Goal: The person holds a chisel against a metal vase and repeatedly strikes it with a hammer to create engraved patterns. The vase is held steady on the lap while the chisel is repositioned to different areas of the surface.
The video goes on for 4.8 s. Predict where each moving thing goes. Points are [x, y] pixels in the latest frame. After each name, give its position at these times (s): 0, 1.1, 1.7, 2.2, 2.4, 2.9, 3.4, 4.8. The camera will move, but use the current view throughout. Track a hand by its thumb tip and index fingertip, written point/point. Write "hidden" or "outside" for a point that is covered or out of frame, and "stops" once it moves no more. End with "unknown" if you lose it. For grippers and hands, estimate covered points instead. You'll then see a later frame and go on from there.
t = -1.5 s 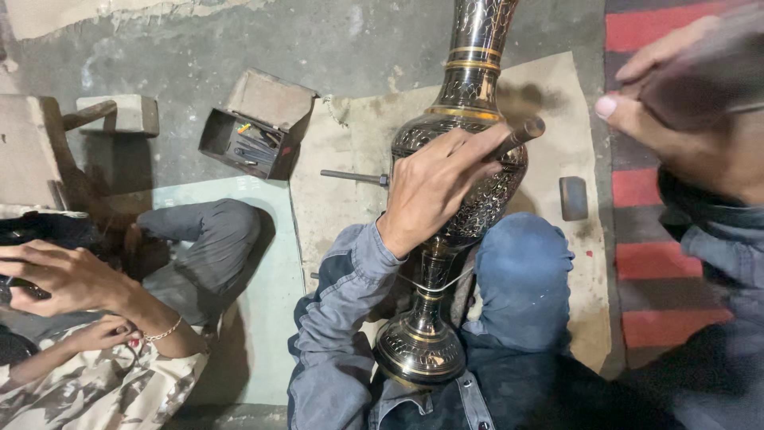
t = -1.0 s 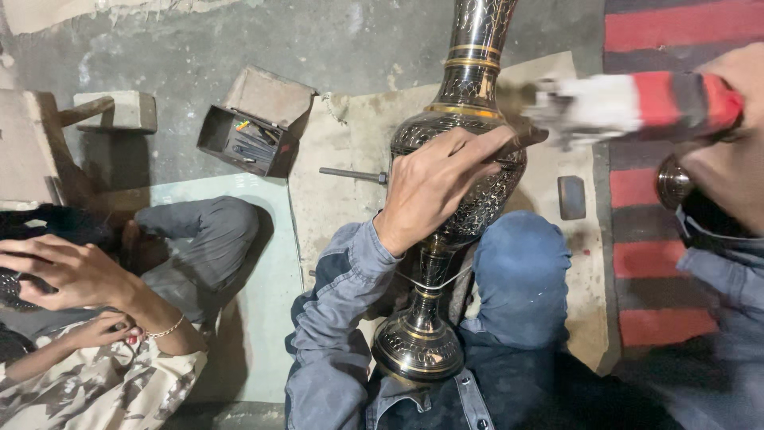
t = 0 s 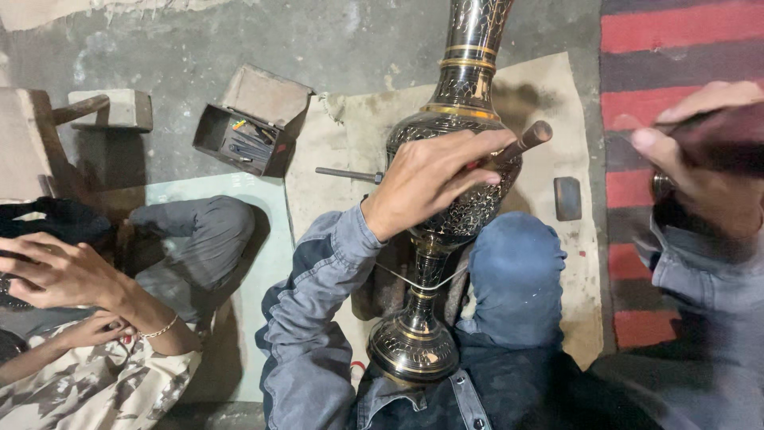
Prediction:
metal chisel with red grip: [519, 145] [542, 150] [553, 152] [545, 163] [535, 181] [549, 185] [559, 173] [555, 178]
red and black taped hammer stick: [722, 137] [683, 115] [682, 127] [604, 134] [689, 173] [748, 179] [742, 162] [698, 168]
left hand: [500, 179]/[507, 134] [513, 176]/[531, 134] [514, 174]/[540, 135] [508, 192]/[541, 143] [511, 193]/[550, 160] [505, 191]/[548, 163] [515, 193]/[548, 158] [515, 194]/[549, 160]
right hand: [638, 137]/[668, 135] [649, 128]/[679, 111] [659, 145]/[685, 131] [646, 139]/[661, 149] [664, 159]/[673, 149] [677, 145]/[703, 141] [651, 158]/[698, 139] [658, 153]/[695, 162]

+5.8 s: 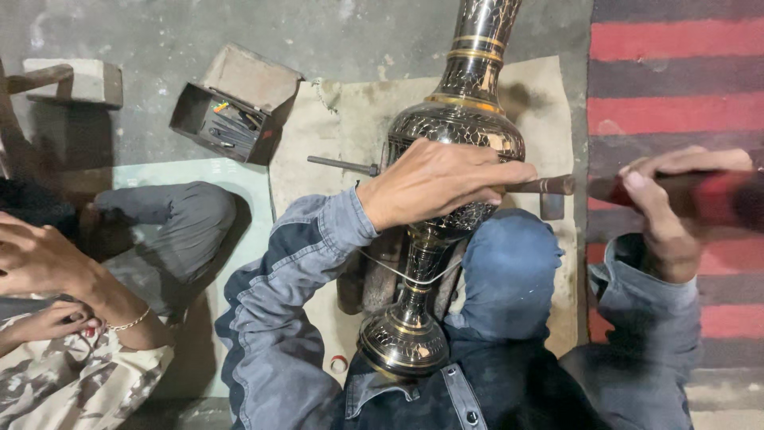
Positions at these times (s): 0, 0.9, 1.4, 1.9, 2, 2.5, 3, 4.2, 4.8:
metal chisel with red grip: [535, 185] [537, 186] [534, 186] [383, 120] [404, 147] [470, 165] [470, 178] [502, 177] [387, 149]
red and black taped hammer stick: [698, 195] [655, 177] [647, 186] [645, 154] [645, 147] [643, 111] [584, 146] [642, 132] [569, 209]
left hand: [499, 197]/[531, 166] [498, 197]/[532, 167] [494, 194]/[536, 166] [407, 148]/[388, 110] [426, 174]/[412, 134] [470, 193]/[468, 152] [474, 200]/[473, 164] [483, 198]/[491, 165] [413, 173]/[396, 137]
right hand: [634, 169]/[668, 162] [636, 162]/[667, 163] [638, 169]/[665, 178] [520, 229]/[534, 221] [521, 233]/[535, 222] [621, 133]/[689, 106] [601, 143]/[621, 120] [583, 150]/[591, 127] [515, 202]/[528, 203]

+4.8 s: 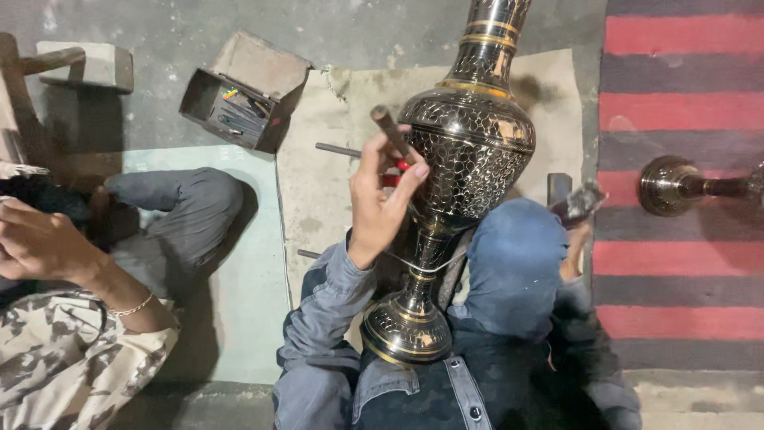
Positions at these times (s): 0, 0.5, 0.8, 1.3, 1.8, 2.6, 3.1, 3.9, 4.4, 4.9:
metal chisel with red grip: [395, 140] [434, 183] [421, 196] [429, 193] [438, 190] hidden hidden [401, 146] [481, 155] [499, 164]
red and black taped hammer stick: [577, 207] [550, 137] [512, 146] [503, 148] [550, 146] [510, 132] [506, 168] [545, 212] [722, 130] [668, 110]
left hand: [421, 165]/[404, 128] [449, 192]/[439, 171] [441, 192]/[440, 179] [435, 205]/[430, 183] [453, 195]/[445, 170] [463, 193]/[450, 171] [446, 204]/[443, 189] [421, 173]/[408, 141] [481, 183]/[482, 143] [483, 189]/[485, 153]
right hand: [522, 198]/[535, 200] [591, 142]/[614, 124] [577, 138]/[590, 93] [557, 152]/[561, 110] [584, 139]/[579, 96] [559, 141]/[577, 100] [597, 192]/[598, 135] [506, 201]/[516, 192] [622, 141]/[681, 101] [611, 144]/[620, 127]

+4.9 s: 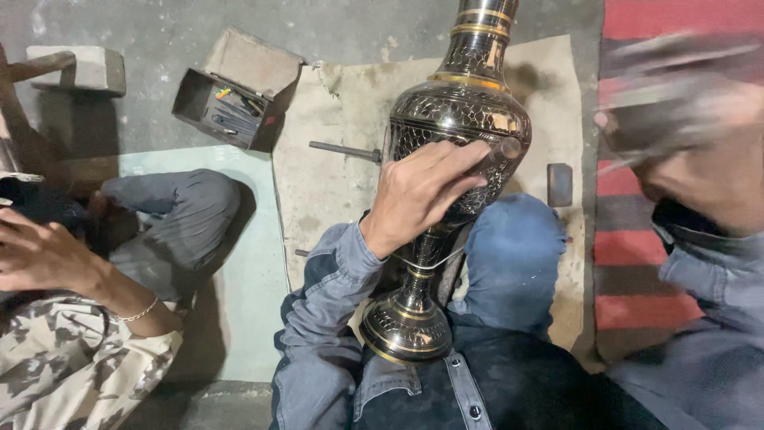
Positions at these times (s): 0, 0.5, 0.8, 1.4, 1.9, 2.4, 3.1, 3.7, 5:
metal chisel with red grip: [497, 156] [495, 156] [497, 157] [497, 155] [497, 156] [496, 157] [484, 164] [508, 160] [424, 134]
red and black taped hammer stick: [668, 96] [622, 116] [707, 104] [714, 106] [710, 91] [697, 84] [572, 125] [613, 124] [656, 100]
left hand: [481, 183]/[482, 146] [482, 180]/[478, 151] [477, 182]/[479, 147] [482, 180]/[486, 142] [482, 180]/[486, 143] [482, 180]/[485, 145] [488, 180]/[495, 142] [490, 180]/[503, 146] [446, 158]/[422, 123]
right hand: [610, 132]/[620, 114] [597, 117]/[619, 84] [590, 119]/[622, 89] [598, 110]/[629, 90] [603, 109]/[638, 90] [608, 114]/[628, 97] [595, 122]/[624, 100] [606, 130]/[629, 97] [578, 137]/[613, 121]

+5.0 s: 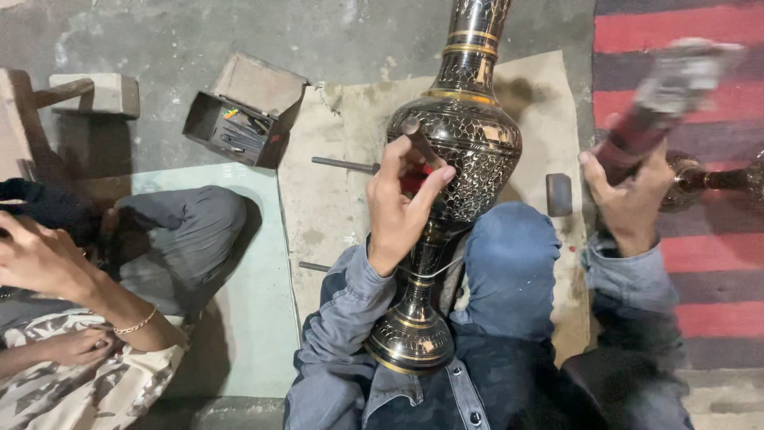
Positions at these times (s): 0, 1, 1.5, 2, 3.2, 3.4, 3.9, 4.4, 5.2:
metal chisel with red grip: [424, 148] [415, 176] [420, 182] [422, 182] [404, 172] [407, 174] [409, 176] [409, 176] [420, 184]
red and black taped hammer stick: [651, 110] [460, 110] [460, 127] [470, 125] [490, 77] [429, 99] [414, 109] [407, 92] [446, 125]
left hand: [447, 171]/[422, 138] [438, 182]/[418, 170] [437, 188]/[422, 179] [441, 186]/[422, 184] [430, 180]/[406, 166] [436, 182]/[417, 177] [435, 184]/[416, 176] [435, 185]/[422, 180] [437, 190]/[418, 182]
right hand: [576, 147]/[610, 131] [547, 95]/[526, 53] [558, 104]/[543, 74] [587, 100]/[572, 79] [551, 70]/[535, 31] [540, 84]/[522, 50] [521, 100]/[498, 48] [491, 102]/[484, 66] [561, 106]/[547, 80]

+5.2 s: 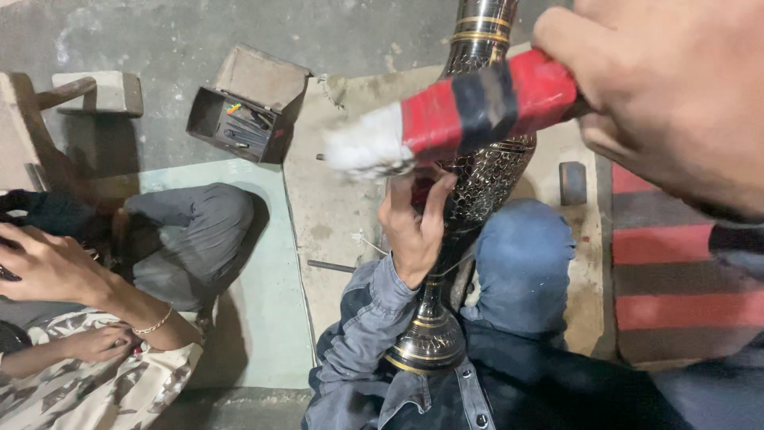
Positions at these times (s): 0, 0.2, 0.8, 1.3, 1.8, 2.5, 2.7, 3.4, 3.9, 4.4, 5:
metal chisel with red grip: [427, 176] [426, 176] [408, 163] [432, 171] [433, 182] [439, 177] [437, 185] [434, 176] [437, 187] [471, 179] [465, 173]
red and black taped hammer stick: [454, 116] [462, 118] [441, 66] [467, 78] [450, 129] [446, 129] [454, 138] [468, 111] [489, 109] [707, 69] [581, 131]
left hand: [445, 181]/[425, 173] [439, 181]/[438, 171] [443, 172]/[423, 164] [452, 179]/[436, 171] [446, 184]/[434, 172] [456, 181]/[438, 168] [456, 183]/[438, 176] [451, 182]/[441, 176] [463, 186]/[450, 173] [468, 193]/[462, 172] [468, 186]/[462, 163]
right hand: [575, 92]/[561, 65] [575, 95]/[571, 68] [567, 37]/[540, 2] [551, 102]/[540, 52] [546, 84]/[543, 61] [540, 101]/[530, 68] [552, 108]/[525, 58] [581, 92]/[568, 64] [591, 88]/[592, 60] [557, 109]/[576, 84] [583, 152]/[594, 93]

